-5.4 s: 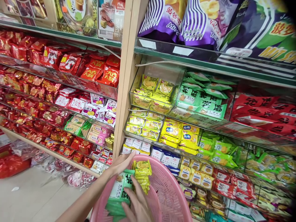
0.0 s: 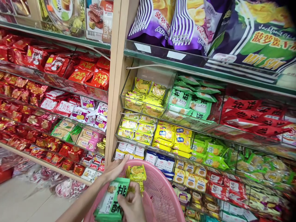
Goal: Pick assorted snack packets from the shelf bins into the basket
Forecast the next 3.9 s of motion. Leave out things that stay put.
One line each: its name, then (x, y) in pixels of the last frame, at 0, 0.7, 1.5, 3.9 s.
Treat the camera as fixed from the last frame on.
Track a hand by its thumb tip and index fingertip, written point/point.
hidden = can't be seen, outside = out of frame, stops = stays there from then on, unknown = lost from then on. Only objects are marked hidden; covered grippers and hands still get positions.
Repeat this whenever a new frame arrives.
pink plastic basket: hidden (144, 209) (137, 212) (146, 207)
green biscuit packet: (114, 197) (112, 211) (108, 215) (114, 219)
stack of yellow-green cracker packets: hidden (138, 183) (135, 205) (137, 202)
right hand: (118, 192)/(126, 186) (124, 198)/(134, 187) (156, 182)/(153, 187) (152, 183)/(149, 177)

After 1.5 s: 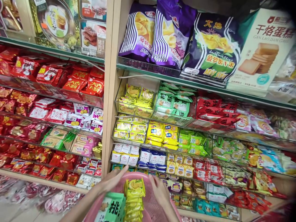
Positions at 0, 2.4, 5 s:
pink plastic basket: (136, 202) (144, 198) (136, 212)
green biscuit packet: (111, 208) (116, 214) outside
stack of yellow-green cracker packets: (135, 196) (135, 195) (125, 192)
left hand: (126, 167)/(125, 176) (135, 172)/(137, 176) (126, 168)/(129, 172)
right hand: (151, 174)/(149, 180) (148, 176)/(145, 172) (149, 190)/(149, 189)

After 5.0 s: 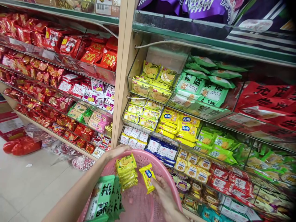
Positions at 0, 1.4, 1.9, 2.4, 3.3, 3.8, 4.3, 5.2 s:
pink plastic basket: (134, 192) hidden hidden (137, 191) (140, 183) (143, 175) (141, 172) (138, 174)
green biscuit packet: (102, 199) hidden hidden (106, 195) (107, 188) (111, 180) (111, 179) (108, 180)
yellow packet with blue logo: (148, 178) (142, 185) (143, 183) (143, 181) (144, 182) (146, 181) (145, 179) (143, 179)
right hand: (151, 177)/(151, 177) (149, 186)/(149, 177) (153, 196)/(148, 194) (145, 205)/(143, 202) (159, 163)/(155, 159) (175, 123)/(173, 116) (174, 120)/(170, 111) (172, 120)/(172, 113)

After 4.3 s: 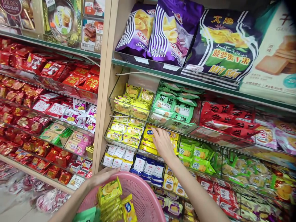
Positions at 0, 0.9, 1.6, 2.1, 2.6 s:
pink plastic basket: (125, 201) (122, 203) (122, 217) outside outside
green biscuit packet: (86, 218) (82, 221) outside outside outside
yellow packet with blue logo: hidden hidden (151, 144) (130, 207) (126, 211)
stack of yellow-green cracker packets: (110, 198) (108, 199) (109, 201) (109, 202) (107, 205)
left hand: (121, 168)/(123, 173) (117, 169)/(117, 172) stops
right hand: (156, 137)/(152, 128) (155, 136)/(154, 130) (153, 149)/(152, 142) (129, 207)/(133, 206) (128, 206)/(129, 207)

